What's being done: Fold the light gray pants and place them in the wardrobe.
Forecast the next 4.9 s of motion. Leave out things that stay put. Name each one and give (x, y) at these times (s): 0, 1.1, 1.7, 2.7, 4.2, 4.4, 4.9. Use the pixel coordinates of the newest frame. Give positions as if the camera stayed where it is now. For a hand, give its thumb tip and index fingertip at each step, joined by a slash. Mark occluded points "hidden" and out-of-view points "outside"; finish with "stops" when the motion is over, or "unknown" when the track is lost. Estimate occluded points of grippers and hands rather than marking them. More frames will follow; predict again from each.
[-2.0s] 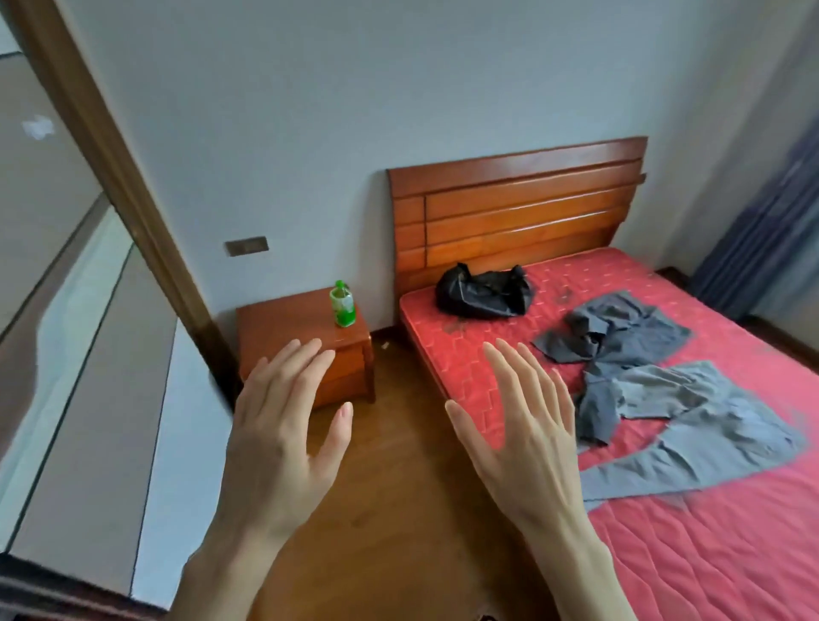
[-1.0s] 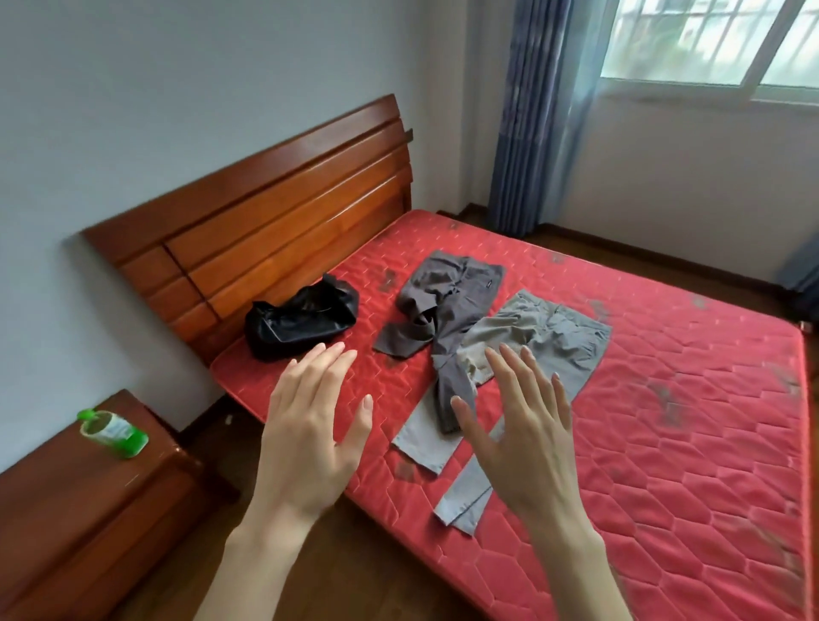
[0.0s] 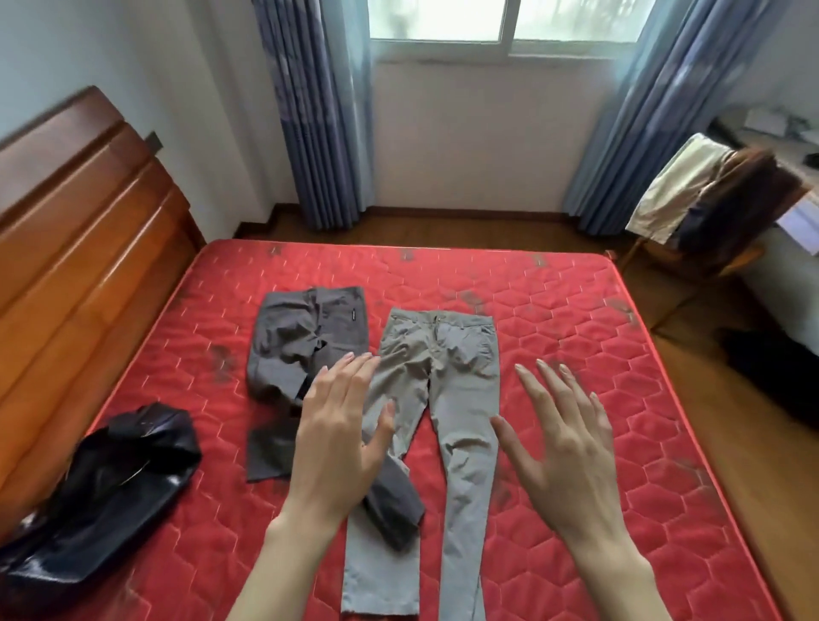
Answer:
light gray pants: (442, 391) (442, 391) (438, 385) (449, 430) (484, 338) (530, 327) (694, 218)
left hand: (388, 404)/(375, 359) (415, 359)/(412, 343) (402, 378)/(407, 374) (418, 427)/(415, 426) (429, 325)/(423, 319) (458, 276)/(446, 279) (609, 9)/(590, 5)
right hand: (498, 419)/(521, 366) (470, 361)/(482, 343) (480, 388)/(494, 388) (499, 431)/(512, 432) (558, 330)/(556, 327) (629, 289)/(626, 297) outside

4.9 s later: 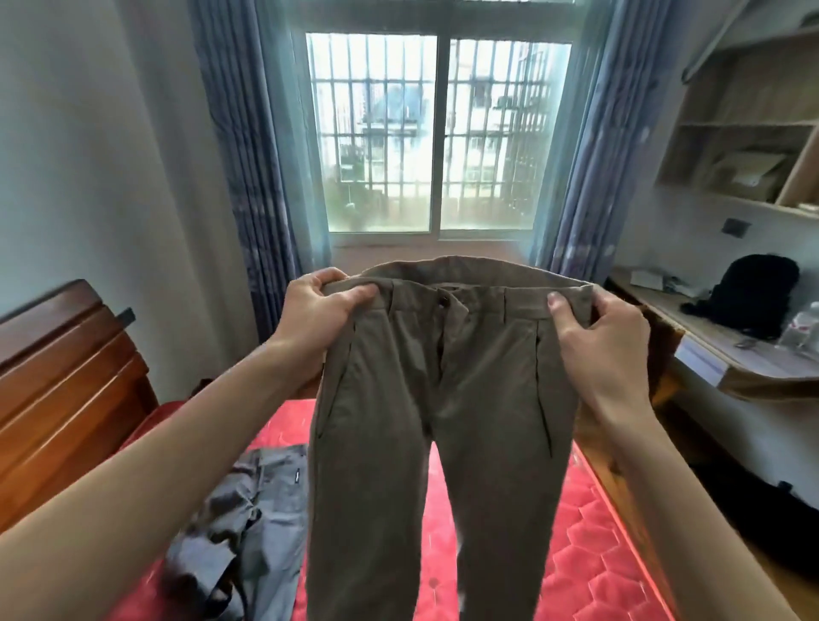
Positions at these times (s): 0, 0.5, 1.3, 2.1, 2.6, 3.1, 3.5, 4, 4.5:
light gray pants: (442, 416) (452, 381) (427, 480) (425, 472) (466, 495) (428, 417) (417, 316) (441, 398) (439, 620)
left hand: (378, 289)/(365, 288) (455, 229)/(445, 236) (437, 301)/(450, 295) (405, 347)/(390, 307) (414, 358)/(426, 328) (376, 315)/(386, 305) (384, 211)/(405, 203) (404, 371)/(423, 356) outside
right hand: (552, 293)/(553, 320) (489, 228)/(493, 266) (420, 325)/(446, 279) (488, 293)/(488, 317) (496, 376)/(495, 351) (451, 313)/(447, 310) (464, 206)/(463, 210) (477, 382)/(472, 372) outside

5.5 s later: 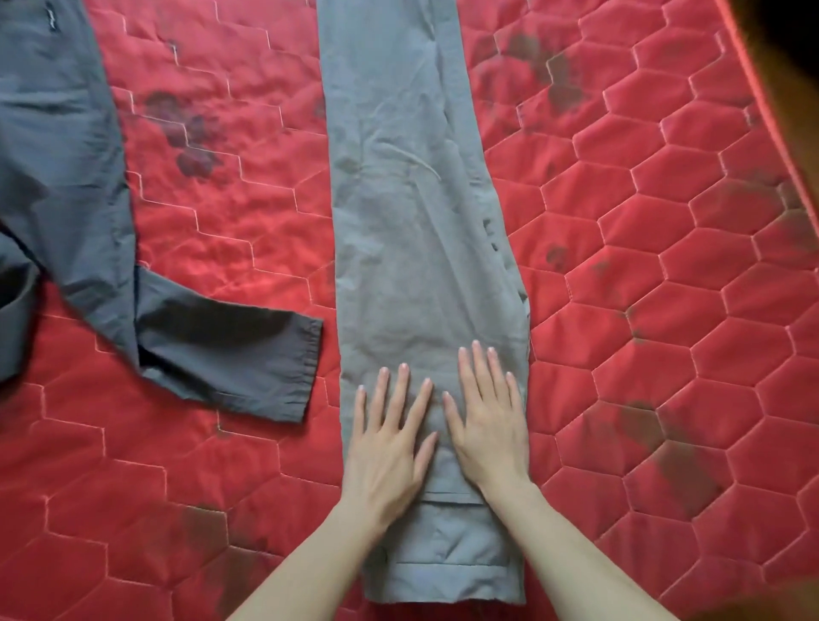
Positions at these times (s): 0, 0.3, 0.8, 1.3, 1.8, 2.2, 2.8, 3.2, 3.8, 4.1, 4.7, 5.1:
light gray pants: (429, 282) (427, 290) (429, 319) (429, 322) (427, 317) (422, 276) (421, 246) (416, 221) (416, 217) (418, 223) (418, 207) (428, 269)
left hand: (431, 436)/(424, 383) (396, 488)/(403, 424) (421, 556)/(431, 470) (353, 498)/(411, 481) (391, 545)/(411, 468) (383, 452)/(395, 416) (364, 344)/(365, 340) (351, 351)/(339, 343) (415, 356)/(410, 302) (383, 352)/(399, 308) (357, 331)/(386, 301) (379, 415)/(405, 359)
right hand: (451, 397)/(468, 354) (468, 430)/(492, 383) (464, 537)/(444, 463) (509, 463)/(460, 469) (497, 473)/(459, 456) (495, 453)/(487, 418) (497, 329)/(499, 363) (497, 315)/(503, 329) (442, 337)/(443, 291) (476, 346)/(459, 300) (512, 319)/(462, 302) (526, 400)/(486, 357)

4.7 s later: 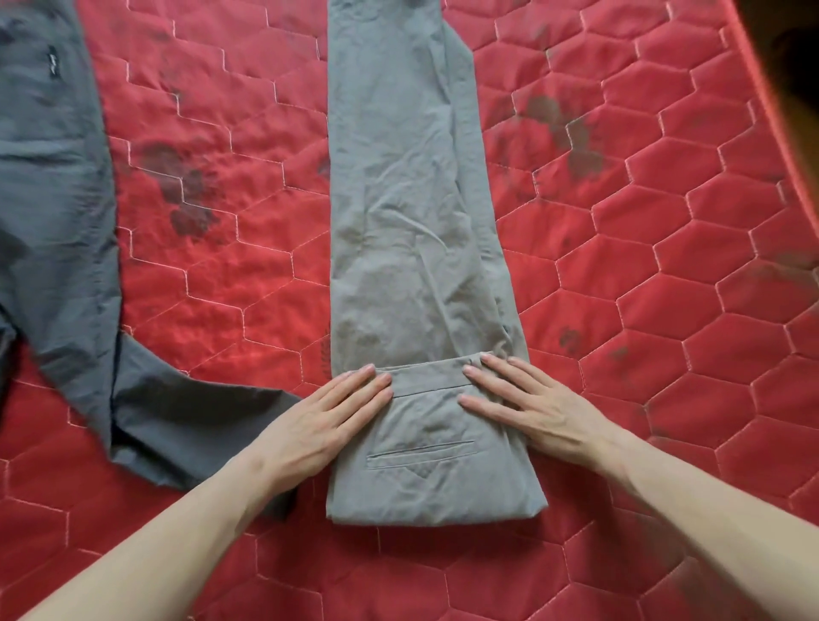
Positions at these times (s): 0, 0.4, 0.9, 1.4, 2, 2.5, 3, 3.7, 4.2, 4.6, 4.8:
light gray pants: (422, 282) (430, 353) (422, 327) (412, 307) (416, 291) (413, 294) (419, 297) (426, 351) (412, 350) (401, 332) (396, 325)
left hand: (350, 415)/(383, 383) (367, 525)/(400, 454) (352, 487)/(373, 494) (343, 477)/(341, 503) (421, 429)/(415, 370) (408, 425)/(414, 371) (328, 446)/(363, 388) (348, 503)/(363, 432) (312, 421)/(342, 406) (347, 389)/(331, 392) (362, 389)/(327, 350)
right hand: (520, 408)/(465, 388) (532, 507)/(489, 455) (517, 476)/(531, 487) (521, 390)/(520, 384) (434, 407)/(441, 355) (451, 400)/(481, 342) (574, 397)/(506, 370) (536, 472)/(497, 408) (513, 376)/(498, 353) (485, 341)/(494, 358) (479, 346)/(502, 307)

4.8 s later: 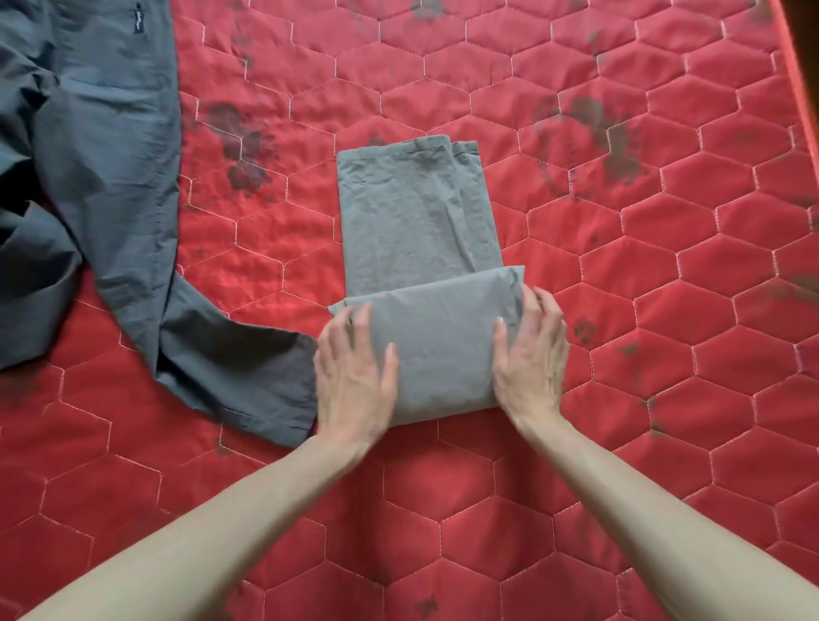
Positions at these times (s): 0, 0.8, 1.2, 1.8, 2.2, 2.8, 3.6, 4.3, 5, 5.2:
light gray pants: (425, 292) (429, 293) (428, 319) (417, 301) (419, 291) (415, 285) (439, 382) hidden hidden hidden
left hand: (387, 346)/(360, 306) (328, 361)/(381, 343) (356, 420)/(384, 350) (329, 292)/(322, 284) (361, 270)/(334, 267) (347, 236)/(356, 253) unknown
right hand: (499, 322)/(524, 289) (549, 350)/(501, 314) (525, 373)/(497, 325) (485, 295)/(499, 295) (491, 263)/(506, 260) (463, 250)/(465, 249) unknown

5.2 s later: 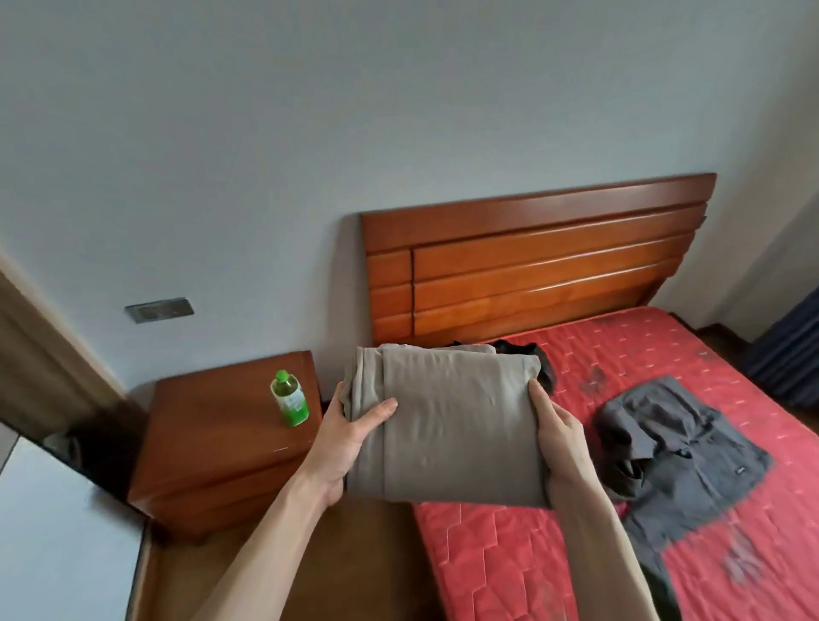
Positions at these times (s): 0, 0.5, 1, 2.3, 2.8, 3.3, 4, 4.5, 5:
light gray pants: (445, 425) (305, 357) (205, 290) (13, 242) (3, 217) (3, 222) outside outside outside
paneled sliding wardrobe door: (64, 538) (64, 538) (64, 538) outside outside outside outside hidden hidden
left hand: (400, 406)/(382, 379) (253, 352)/(236, 341) (152, 283)/(122, 292) outside outside outside outside outside outside
right hand: (526, 381)/(506, 405) (355, 312)/(345, 312) (236, 253)/(237, 257) (39, 223)/(41, 221) (25, 197)/(28, 196) (26, 203)/(28, 203) outside outside outside

